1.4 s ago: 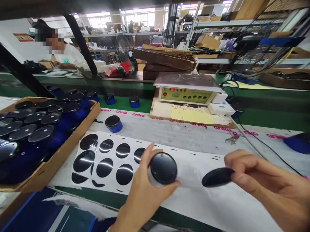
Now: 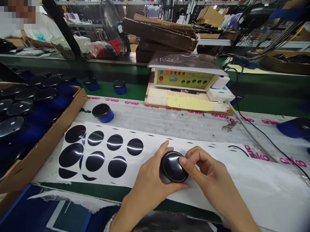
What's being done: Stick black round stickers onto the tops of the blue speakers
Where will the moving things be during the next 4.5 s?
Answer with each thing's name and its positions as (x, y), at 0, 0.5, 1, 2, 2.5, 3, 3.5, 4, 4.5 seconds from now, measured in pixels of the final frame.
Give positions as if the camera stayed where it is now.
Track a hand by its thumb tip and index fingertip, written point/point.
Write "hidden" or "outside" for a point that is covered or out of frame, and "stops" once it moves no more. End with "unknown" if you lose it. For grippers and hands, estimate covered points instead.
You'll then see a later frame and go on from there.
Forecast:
blue speaker with black top: (173, 168) (174, 168) (158, 127) (114, 86) stops
blue speaker with black top: (103, 113) (103, 113) (103, 113) (108, 142) (96, 143) (142, 160) (171, 168) (174, 169) (174, 169)
black round sticker: (175, 166) (176, 166) (158, 125) (117, 83) stops
black round sticker: (135, 147) (135, 147) (135, 147) (135, 147) (130, 151) (191, 170) (188, 168) (177, 168) (176, 167)
left hand: (183, 185)/(168, 141) (182, 181)/(167, 140) (158, 134)/(163, 115) (112, 143)/(90, 132) (103, 142)/(81, 134) (148, 164)/(137, 140) (182, 187)/(166, 144) (183, 186)/(167, 143) (182, 184)/(168, 143)
right hand: (181, 156)/(190, 169) (180, 157)/(192, 172) (202, 158)/(213, 175) unknown

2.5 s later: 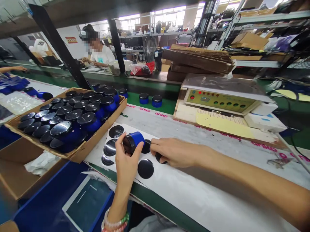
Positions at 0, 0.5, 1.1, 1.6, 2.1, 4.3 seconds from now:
blue speaker with black top: (133, 142) (176, 168) (205, 185) (209, 186) (210, 185) (184, 94)
black round sticker: (161, 157) (233, 189) (227, 190) (212, 186) (212, 184) (186, 91)
left hand: (142, 142)/(126, 133) (180, 174)/(173, 148) (213, 211)/(200, 159) (215, 211)/(200, 159) (215, 209)/(201, 159) unknown
right hand: (164, 159)/(157, 158) (253, 197)/(236, 189) (238, 187)/(239, 199) (223, 183)/(226, 197) (221, 181)/(226, 195) outside

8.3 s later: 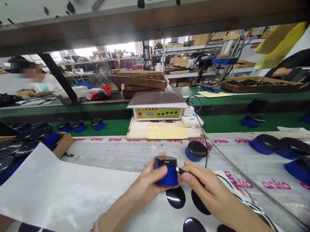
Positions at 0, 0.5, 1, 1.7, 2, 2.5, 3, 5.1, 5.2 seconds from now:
black test cable with plug: (205, 161) (208, 162) (206, 162) (199, 164) (199, 164) (202, 164) (202, 164) (235, 162) (232, 156)
blue speaker with black top: (166, 171) (170, 173) (168, 164) (167, 169) (166, 170) (178, 178) (176, 175) (161, 181) (138, 156)
left hand: (168, 168)/(165, 155) (174, 177)/(166, 155) (174, 181)/(161, 149) (172, 183)/(182, 178) (175, 186)/(173, 169) (172, 180)/(173, 165) (168, 178)/(170, 169) (169, 180)/(161, 157) (154, 153)/(144, 140)
right hand: (182, 173)/(187, 188) (182, 177)/(192, 193) (182, 173)/(184, 183) (180, 175)/(179, 183) (179, 176)/(176, 181) (175, 198)/(170, 159) (172, 191)/(172, 158) (228, 210)/(226, 207) unknown

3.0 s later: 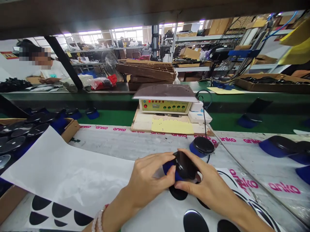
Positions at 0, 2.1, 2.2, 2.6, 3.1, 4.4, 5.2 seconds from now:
black test cable with plug: (208, 159) (250, 160) (245, 153) (234, 138) (208, 145) (207, 155) (204, 152)
blue speaker with black top: (180, 168) (167, 171) (143, 145) (147, 138) stops
blue speaker with black top: (201, 147) (201, 147) (201, 147) (199, 146) (169, 157) (171, 161) (169, 162)
left hand: (173, 169)/(176, 160) (177, 171)/(167, 149) (160, 144)/(150, 131) (170, 147)/(159, 126) (163, 143)/(175, 152) (182, 175)/(168, 146) (177, 173)/(170, 165)
right hand: (175, 182)/(176, 151) (236, 205)/(232, 202) unknown

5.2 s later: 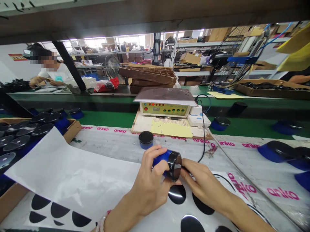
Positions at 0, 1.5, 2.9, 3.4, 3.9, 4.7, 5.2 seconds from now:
black test cable with plug: (202, 155) (211, 155) (201, 156) (202, 157) (242, 149) (212, 152) (215, 159)
blue speaker with black top: (168, 164) (161, 139) stops
blue speaker with black top: (220, 124) (172, 165) (172, 168) (168, 165) (178, 155) (161, 140) (161, 140)
blue speaker with black top: (275, 151) (275, 151) (275, 151) (275, 151) (233, 156) (171, 162) (169, 167)
left hand: (175, 175)/(169, 166) (161, 148)/(179, 159) (169, 177)/(174, 178) (175, 178)/(168, 165) (182, 161)/(175, 138) (178, 155)/(183, 155) (171, 156)/(171, 153)
right hand: (181, 167)/(183, 176) (198, 164)/(199, 179) (183, 168)/(184, 176) (181, 171)/(182, 177) (273, 124)/(269, 132) (205, 167)/(209, 172) (192, 174)/(202, 187)

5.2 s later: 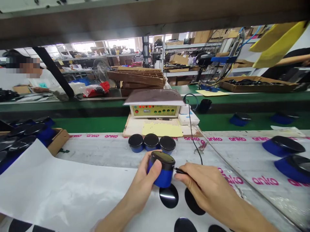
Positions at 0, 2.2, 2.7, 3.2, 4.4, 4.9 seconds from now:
black test cable with plug: (200, 157) (194, 107) (230, 89) (186, 155) (193, 153) (194, 141)
blue speaker with black top: (161, 169) (168, 145) stops
blue speaker with black top: (205, 106) (197, 105) (199, 110) (159, 166) (159, 165) (146, 158)
left hand: (159, 158)/(160, 154) (118, 137)/(113, 130) (129, 152)/(135, 137) (150, 153)/(161, 154) (166, 178)/(158, 171) (153, 165)/(149, 147)
right hand: (179, 174)/(189, 186) (196, 101)/(201, 101) (201, 108)/(205, 101) (174, 172)/(180, 184) (171, 168)/(171, 175) (198, 144)/(200, 146)

